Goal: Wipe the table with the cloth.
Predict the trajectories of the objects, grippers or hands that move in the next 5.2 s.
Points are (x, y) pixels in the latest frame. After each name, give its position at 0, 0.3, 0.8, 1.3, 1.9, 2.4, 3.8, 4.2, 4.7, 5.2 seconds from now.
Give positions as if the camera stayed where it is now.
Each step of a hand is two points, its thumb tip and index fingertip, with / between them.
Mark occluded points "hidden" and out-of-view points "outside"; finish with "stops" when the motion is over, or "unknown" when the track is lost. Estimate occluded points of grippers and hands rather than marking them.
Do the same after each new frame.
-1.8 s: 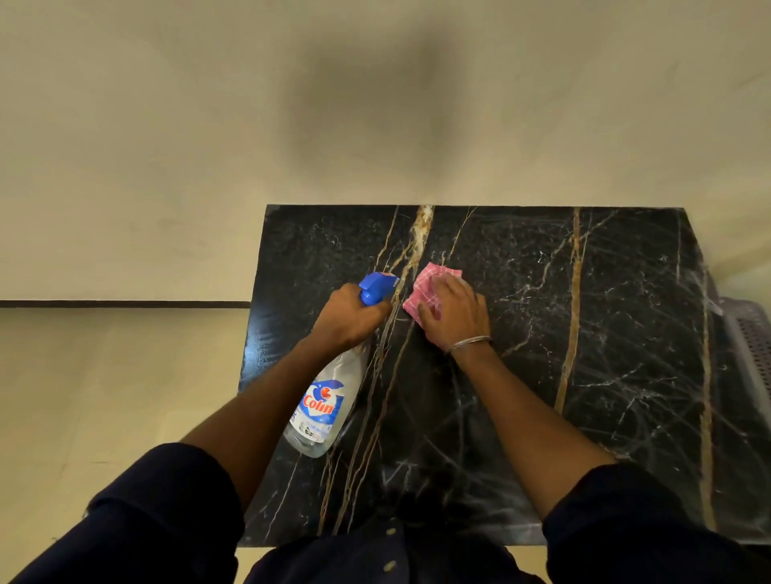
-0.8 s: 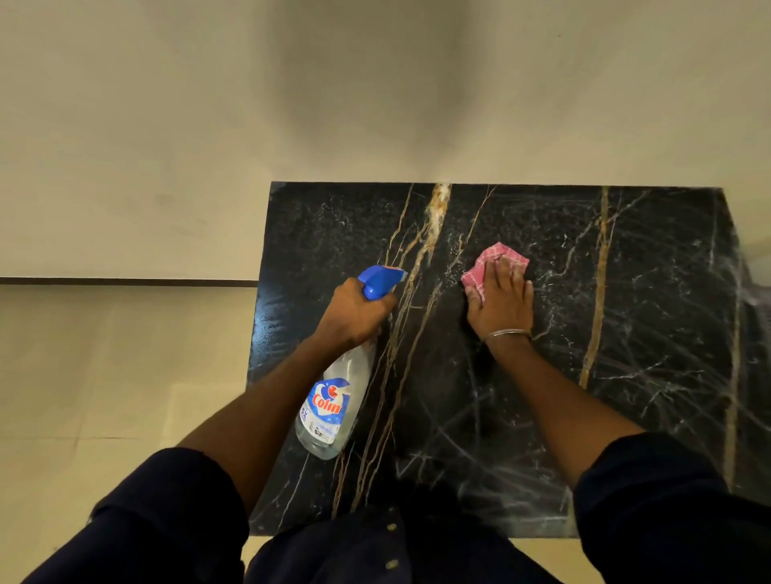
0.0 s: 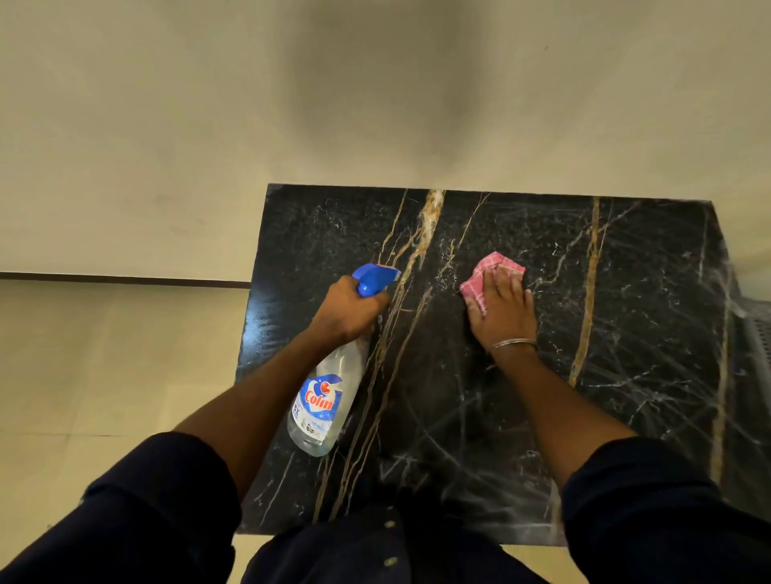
clear Colin spray bottle with blue nozzle: (337, 367) (346, 390) (325, 404) (298, 415) (295, 423) (283, 437) (295, 459) (295, 465) (297, 472) (300, 486)
pink checked cloth: (490, 276) (459, 281) (434, 294) (460, 303) (464, 317) (393, 342) (499, 378) (402, 398) (480, 410) (392, 448)
left hand: (385, 296)/(379, 290) (389, 310)/(382, 306) (374, 325)/(366, 315) (351, 336)/(346, 329) (347, 347)/(342, 339) (341, 357)/(333, 347) (356, 388)/(352, 380) (357, 395)/(352, 391) (363, 404)/(357, 393) (367, 414)/(363, 406)
right hand: (474, 298)/(492, 271) (432, 304)/(454, 278) (420, 315)/(433, 286) (432, 325)/(457, 295) (448, 342)/(465, 314) (365, 372)/(388, 334) (472, 403)/(498, 374) (366, 431)/(396, 395) (451, 437)/(478, 406) (358, 494)/(386, 449)

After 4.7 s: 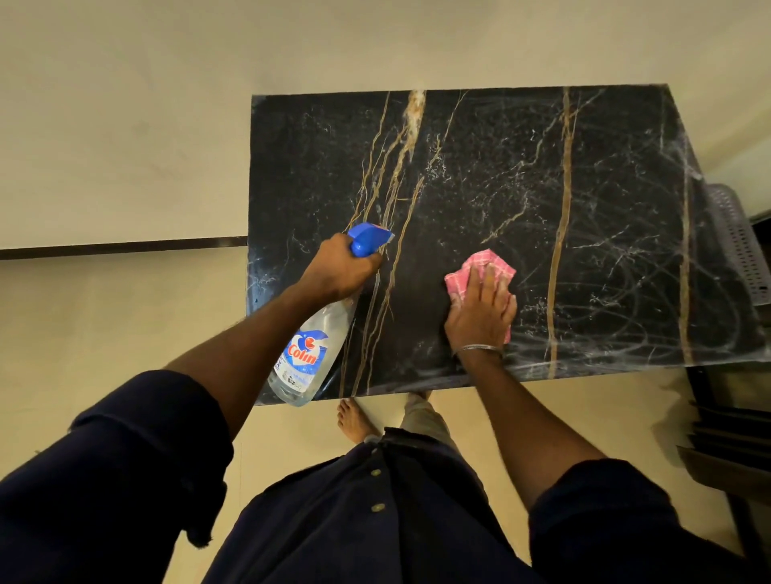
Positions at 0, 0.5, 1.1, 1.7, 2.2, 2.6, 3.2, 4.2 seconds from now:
clear Colin spray bottle with blue nozzle: (323, 325) (328, 334) (334, 332) (333, 322) (364, 313) (387, 306) (410, 302) (420, 272)
pink checked cloth: (479, 275) (404, 314) (498, 319) (421, 301) (506, 265) (489, 287) (462, 314) (506, 248)
left hand: (377, 256)/(369, 251) (382, 263)/(377, 258) (388, 261)/(383, 259) (384, 250)/(379, 248) (417, 244)/(408, 239) (438, 238)/(432, 234) (463, 238)/(457, 235) (470, 211)/(464, 211)
right hand: (456, 303)/(478, 273) (378, 359)/(399, 316) (464, 347)/(494, 318) (407, 341)/(417, 299) (474, 292)/(498, 265) (471, 320)/(490, 283) (446, 354)/(459, 314) (489, 274)/(504, 245)

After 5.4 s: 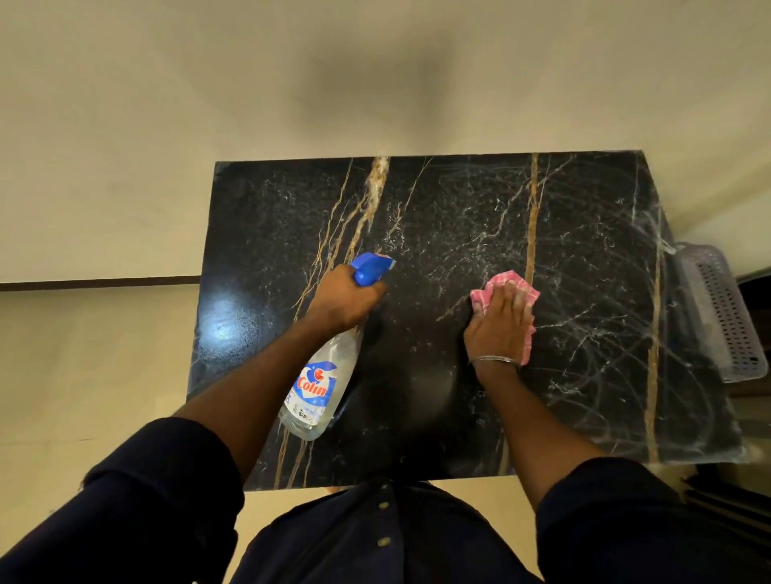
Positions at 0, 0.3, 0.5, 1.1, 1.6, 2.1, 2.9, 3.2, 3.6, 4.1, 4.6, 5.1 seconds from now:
clear Colin spray bottle with blue nozzle: (331, 355) (332, 347) (331, 339) (321, 325) (327, 317) (313, 311) (318, 276) (317, 259) (315, 245) (292, 256) (335, 279) (408, 271)
pink checked cloth: (505, 295) (404, 287) (442, 278) (409, 253) (517, 231) (385, 222) (422, 193) (395, 186) (500, 172) (361, 170) (436, 225) (491, 210)
left hand: (378, 286)/(372, 282) (377, 278)/(372, 277) (376, 268)/(370, 266) (361, 252)/(356, 253) (365, 245)/(359, 242) (353, 241)/(348, 240) (358, 213)/(356, 211) (361, 195)/(355, 194) (355, 184)/(354, 182) (333, 185)/(331, 185) (399, 199)/(386, 202) (457, 188)/(443, 197)
right hand: (479, 310)/(500, 292) (381, 317)/(393, 289) (424, 304)/(437, 279) (387, 279)/(403, 248) (496, 250)/(517, 231) (359, 248)/(374, 222) (400, 211)/(419, 189) (381, 210)/(394, 186) (477, 179)/(505, 166) (349, 176)/(353, 168) (457, 204)/(430, 203) (511, 187)/(493, 192)

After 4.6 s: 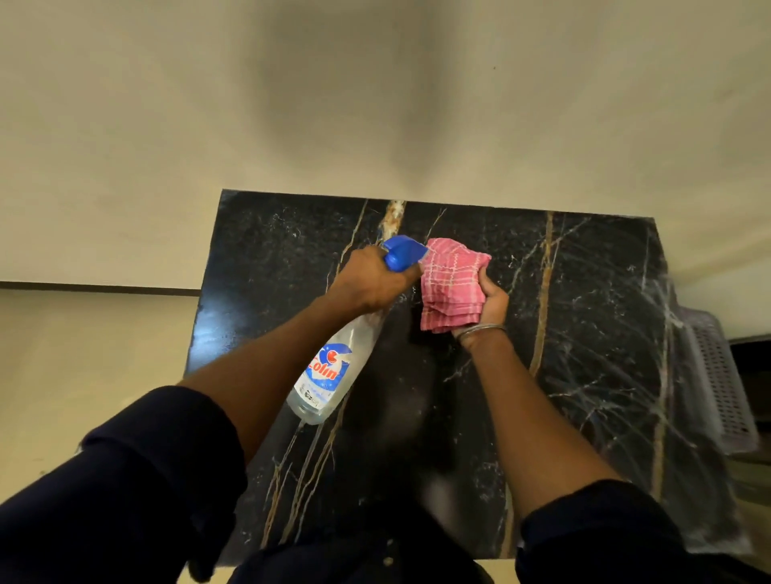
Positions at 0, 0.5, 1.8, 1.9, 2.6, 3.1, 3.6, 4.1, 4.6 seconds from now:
clear Colin spray bottle with blue nozzle: (346, 341) (424, 339) (453, 301) (452, 301) (475, 311) (477, 338) (472, 363) (476, 372) (478, 387)
pink checked cloth: (452, 285) (508, 272) (534, 221) (509, 219) (560, 235) (600, 266) (508, 299) (635, 304) (527, 329)
left hand: (421, 264)/(406, 262) (481, 256)/(465, 263) (502, 232)/(487, 234) (500, 230)/(487, 231) (520, 238)/(511, 243) (528, 264)/(514, 267) (523, 284)/(509, 287) (532, 290)/(515, 295) (537, 305)/(517, 308)
right hand: (476, 266)/(448, 262) (531, 252)/(511, 254) (513, 239)/(519, 217) (490, 237)/(494, 216) (536, 253)/(547, 230) (582, 283)/(583, 264) (486, 329)/(492, 297) (612, 316)/(622, 297) (511, 359)/(512, 329)

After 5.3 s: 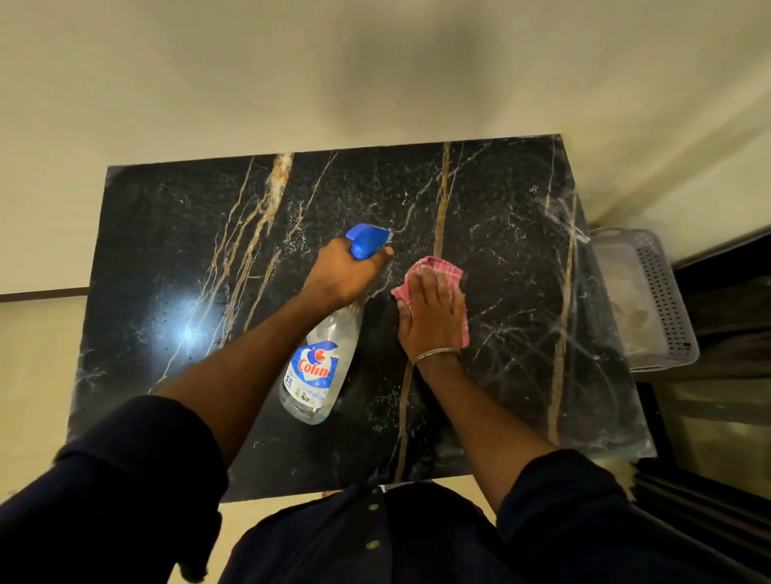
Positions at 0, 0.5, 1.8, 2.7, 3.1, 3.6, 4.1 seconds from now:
clear Colin spray bottle with blue nozzle: (330, 335) (334, 342) (325, 381) (305, 430) (304, 439) (301, 443) (297, 455)
pink checked cloth: (430, 279) (521, 280) (512, 314) (521, 372) (410, 403) (503, 413) (370, 417)
left hand: (386, 248)/(375, 256) (390, 257)/(381, 262) (384, 292)/(375, 298) (374, 346)/(362, 343) (375, 358)/(365, 354) (370, 361)/(359, 353) (366, 369)/(353, 362)
right hand: (405, 304)/(416, 278) (493, 296)/(511, 274) (491, 337)/(503, 311) (495, 391)/(512, 364) (379, 431)/(396, 395) (470, 429)/(491, 400) (338, 462)/(352, 417)

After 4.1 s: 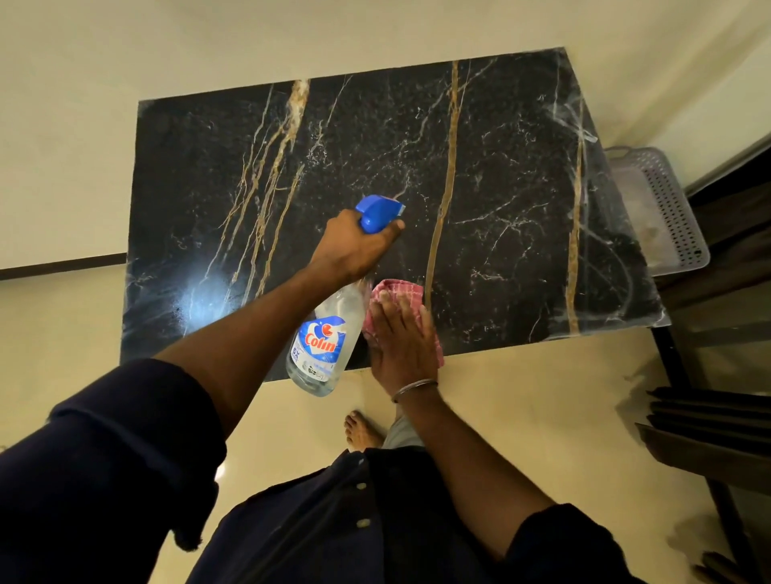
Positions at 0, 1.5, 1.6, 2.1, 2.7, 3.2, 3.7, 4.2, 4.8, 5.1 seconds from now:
clear Colin spray bottle with blue nozzle: (337, 309) (423, 267) (429, 263) (448, 244) (443, 221) (430, 200) (427, 179) (400, 158) (401, 145) (399, 138)
pink checked cloth: (398, 302) (543, 283) (586, 276) (512, 268) (490, 210) (565, 171) (537, 150) (458, 128) (487, 90) (467, 79)
left hand: (397, 222)/(384, 227) (491, 183)/(473, 194) (497, 180)/(480, 190) (511, 158)/(492, 174) (497, 135)/(482, 147) (475, 113)/(465, 125) (469, 93)/(458, 105) (440, 77)/(429, 89) (438, 71)/(429, 78) (432, 63)/(423, 72)
right hand: (370, 345)/(381, 302) (531, 313)/(529, 282) (565, 299)/(571, 275) (507, 309)/(498, 271) (473, 239)/(473, 212) (539, 188)/(552, 167) (521, 171)/(524, 151) (441, 152)/(442, 132) (467, 108)/(476, 88) (457, 101)/(455, 84)

